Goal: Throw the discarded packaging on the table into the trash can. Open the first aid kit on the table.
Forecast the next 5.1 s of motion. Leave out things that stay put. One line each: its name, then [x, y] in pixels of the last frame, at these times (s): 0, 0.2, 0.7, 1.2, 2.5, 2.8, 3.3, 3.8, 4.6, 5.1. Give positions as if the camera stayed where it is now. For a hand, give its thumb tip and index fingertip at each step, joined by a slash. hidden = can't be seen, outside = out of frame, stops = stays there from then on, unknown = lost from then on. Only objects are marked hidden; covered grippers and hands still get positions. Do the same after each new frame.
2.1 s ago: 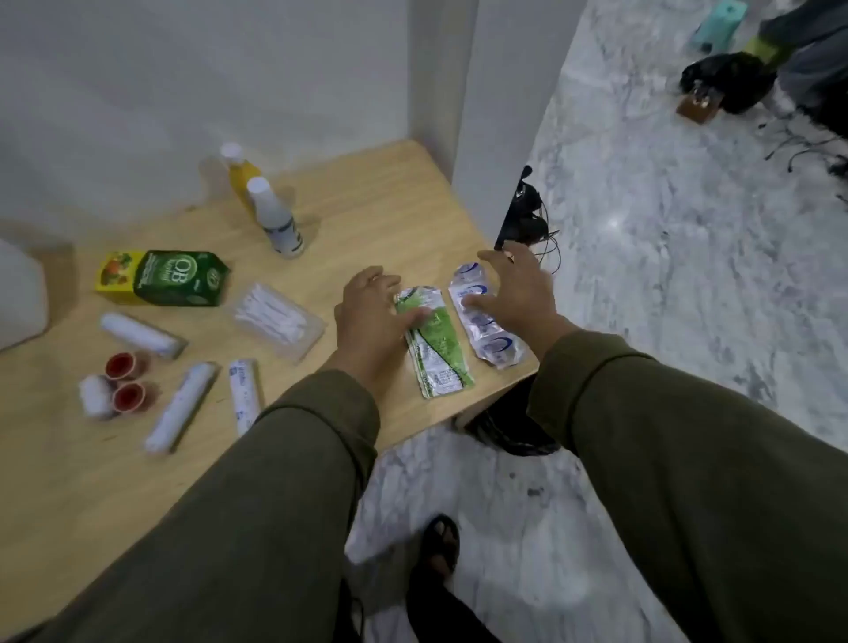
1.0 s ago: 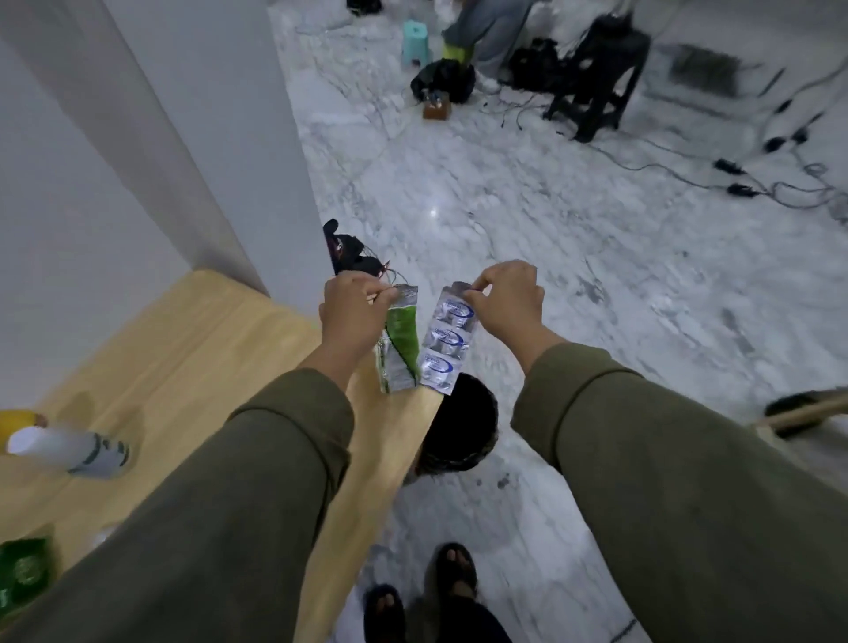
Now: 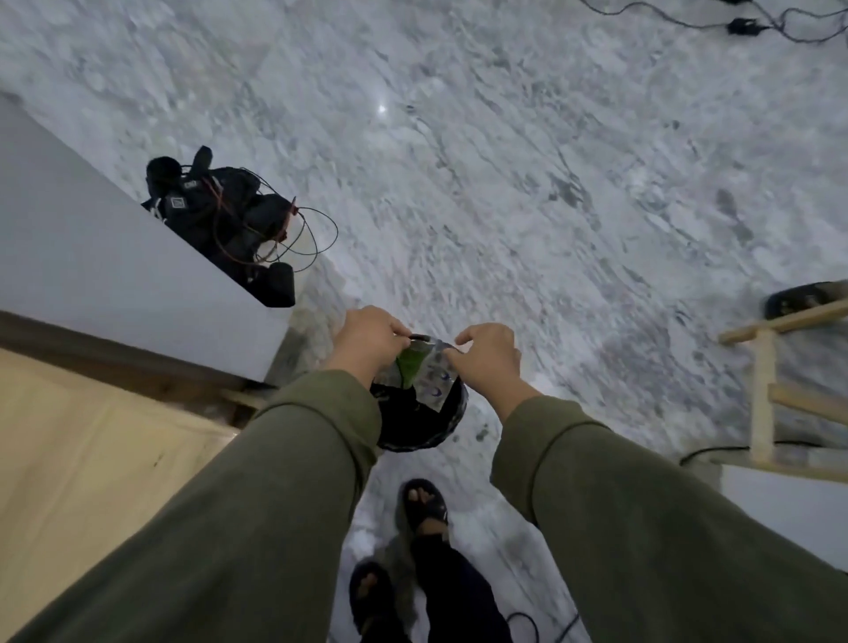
green foil packet: [407, 363] [406, 410] [406, 410] [406, 410] hidden hidden hidden hidden hidden hidden
silver and blue pill strip: [436, 375] [419, 410] [419, 410] hidden hidden hidden hidden hidden hidden hidden
left hand: [409, 333]/[408, 332] [408, 354]/[393, 314] [370, 326]/[344, 261] [7, 397]/outside unknown
right hand: [445, 344]/[455, 349] [429, 352]/[450, 321] [415, 317]/[435, 262] [153, 355]/[189, 206] unknown

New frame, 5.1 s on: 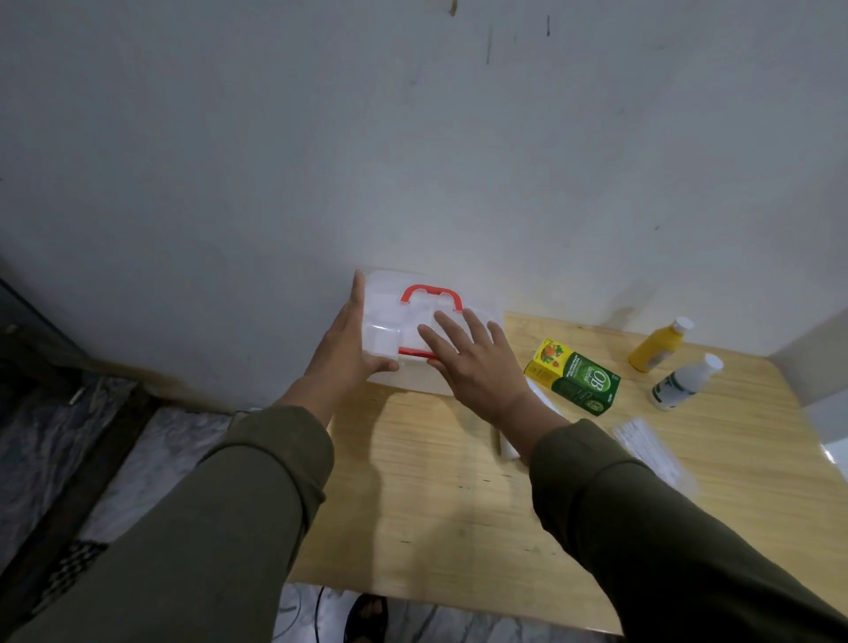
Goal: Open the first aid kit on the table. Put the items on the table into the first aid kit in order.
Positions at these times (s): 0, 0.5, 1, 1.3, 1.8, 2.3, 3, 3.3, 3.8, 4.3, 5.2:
green and yellow medicine box: [574, 375] [574, 375] [574, 375] [574, 375] [574, 375] [574, 375] [574, 375] [574, 375] [581, 372] [594, 337] [505, 305]
left hand: [407, 361]/[360, 269] [408, 356]/[333, 271] [404, 354]/[334, 271] [403, 354]/[335, 272] [402, 352]/[358, 303] [410, 338]/[359, 275] [568, 386]/[537, 313] [581, 390]/[567, 324] [562, 375]/[557, 319] [573, 347]/[555, 279] [447, 365]/[394, 298]
right hand: [432, 358]/[430, 329] [452, 260]/[450, 237] [444, 227]/[461, 180] [441, 232]/[463, 184] [445, 228]/[463, 184] [475, 223]/[498, 174] [614, 365]/[651, 307] [611, 401]/[649, 344] [589, 409]/[624, 362] [597, 376]/[631, 319] [516, 333]/[527, 248]

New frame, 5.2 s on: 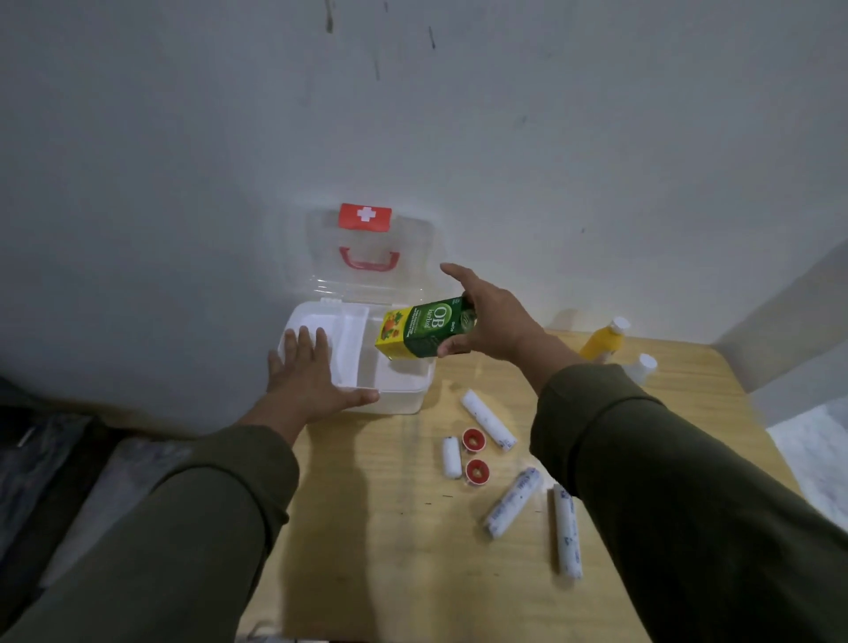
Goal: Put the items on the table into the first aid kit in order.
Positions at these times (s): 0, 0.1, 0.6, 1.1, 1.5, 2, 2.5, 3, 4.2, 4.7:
green and yellow medicine box: [425, 327] [418, 331] [382, 339] [370, 357] stops
clear pack of cotton swabs: [580, 458] [580, 458] [580, 458] [580, 458] [580, 458] [580, 458] [580, 458] [580, 458] [512, 348] [411, 350]
left hand: [374, 393]/[319, 326] [377, 396]/[321, 329] [374, 394]/[318, 330] [373, 393]/[319, 328] [372, 392]/[319, 328] [369, 394]/[317, 326] [388, 392]/[343, 325] [389, 393]/[342, 339] [391, 399]/[345, 339] [364, 392]/[331, 328]
right hand: [436, 357]/[443, 268] [426, 355]/[432, 269] [384, 363]/[383, 293] [359, 344]/[368, 297] [359, 312]/[381, 289] [380, 329]/[387, 301] [476, 378]/[491, 347] [553, 454]/[573, 416] [492, 352]/[546, 288] [396, 365]/[412, 284]

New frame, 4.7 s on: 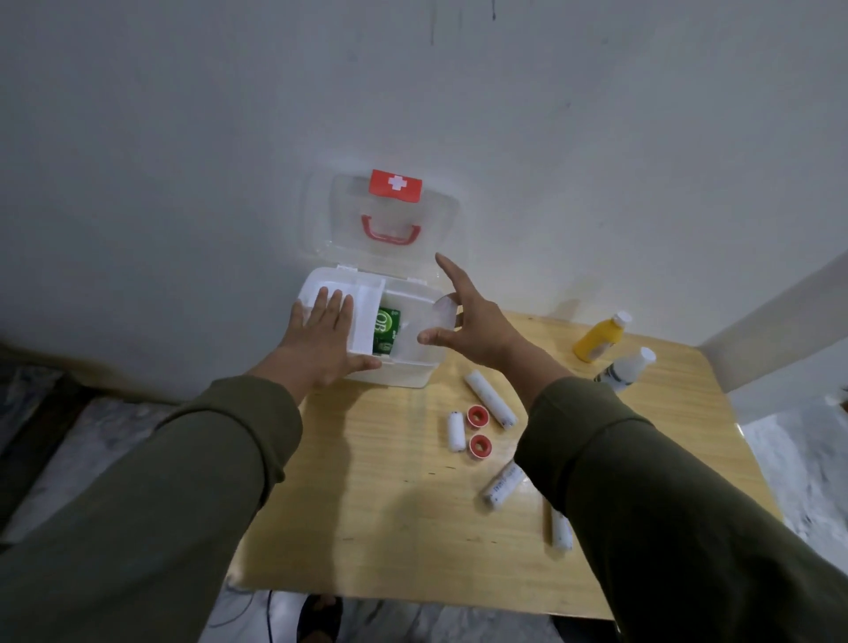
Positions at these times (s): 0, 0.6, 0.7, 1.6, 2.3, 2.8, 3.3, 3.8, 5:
clear pack of cotton swabs: [435, 320] [387, 323] [390, 324] [379, 338] [376, 346] hidden hidden hidden hidden
left hand: [378, 359]/[347, 294] [374, 356]/[341, 293] [375, 357]/[341, 292] [375, 358]/[341, 293] [376, 356]/[342, 292] [374, 355]/[340, 292] [375, 349]/[340, 291] [506, 331]/[507, 279] [614, 325]/[621, 313]
right hand: [417, 334]/[439, 255] [380, 339]/[388, 274] [384, 335]/[393, 272] [368, 318]/[385, 288] [370, 308]/[370, 289] [360, 309]/[363, 283] [396, 309]/[399, 283] [548, 340]/[562, 303] [635, 350]/[635, 343]

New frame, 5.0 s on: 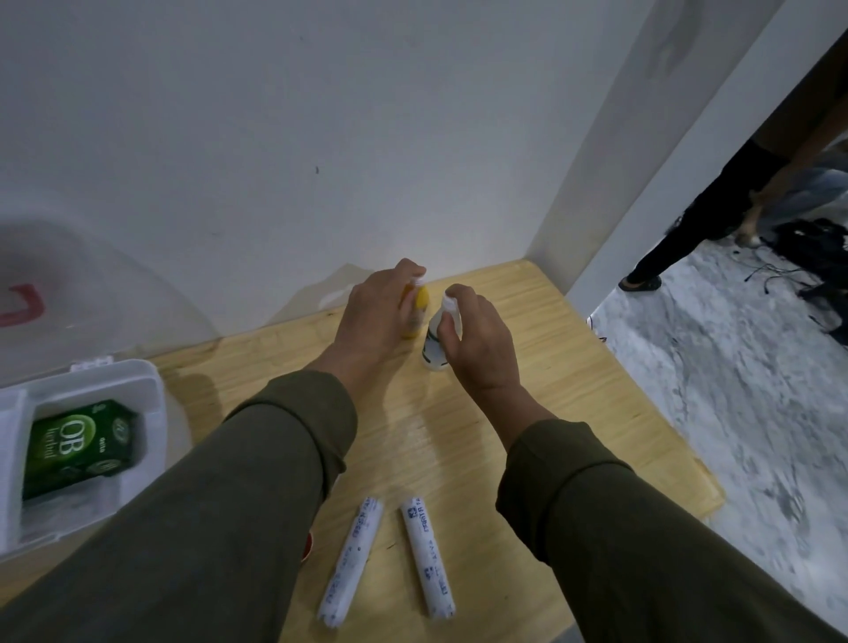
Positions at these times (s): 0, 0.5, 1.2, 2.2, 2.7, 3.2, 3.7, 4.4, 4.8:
yellow bottle with white cap: [417, 305] [394, 303] [108, 312] [89, 403] [112, 405] [119, 390] stops
white bottle with dark label: [440, 335] [428, 332] [174, 333] [108, 441] [120, 445] [127, 431] stops
long wrapped bandage roll: [351, 561] [351, 561] [351, 561] [351, 561] [351, 561] [351, 561] [351, 561] [368, 522] [351, 524]
long wrapped bandage roll: [428, 557] [428, 557] [428, 557] [428, 557] [428, 557] [428, 557] [428, 557] [426, 555] [417, 531]
left hand: [415, 288]/[419, 267] [394, 290]/[393, 272] [81, 274]/[83, 250] [64, 386]/[56, 372] [75, 397]/[82, 384] [23, 384]/[38, 336] [283, 483]/[279, 438] [361, 528]/[370, 480] [364, 483]/[363, 468]
right hand: [447, 310]/[447, 298] [431, 303]/[432, 286] [152, 287]/[170, 250] [90, 424]/[90, 399] [96, 434]/[101, 394] [148, 428]/[141, 360] [382, 496]/[378, 437] [414, 535]/[410, 493] [428, 485]/[422, 471]

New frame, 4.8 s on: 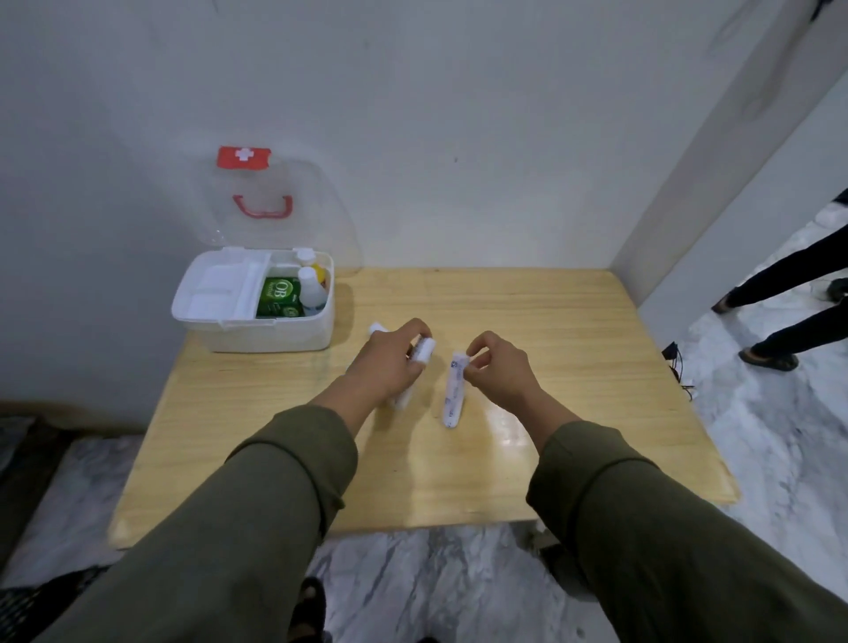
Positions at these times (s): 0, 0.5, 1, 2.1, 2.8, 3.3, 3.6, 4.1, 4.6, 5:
long wrapped bandage roll: [415, 367] [369, 356] [350, 345] [293, 284] [292, 297] stops
long wrapped bandage roll: [454, 390] [397, 389] [408, 361] [294, 258] [306, 291] stops
left hand: [430, 345]/[431, 339] [379, 339]/[382, 322] [361, 329]/[366, 307] [289, 289]/[292, 269] [283, 301]/[282, 292] [285, 301]/[286, 274] [280, 301]/[281, 272] [307, 307]/[306, 283] [360, 371]/[363, 341] [372, 365]/[377, 343]
right hand: [470, 367]/[468, 358] [396, 372]/[422, 351] [412, 341]/[422, 326] [302, 249]/[312, 229] [308, 296]/[310, 288] [306, 297]/[308, 285] [310, 295]/[313, 277] [360, 333]/[365, 307] [370, 392]/[383, 366] [373, 393]/[382, 373]

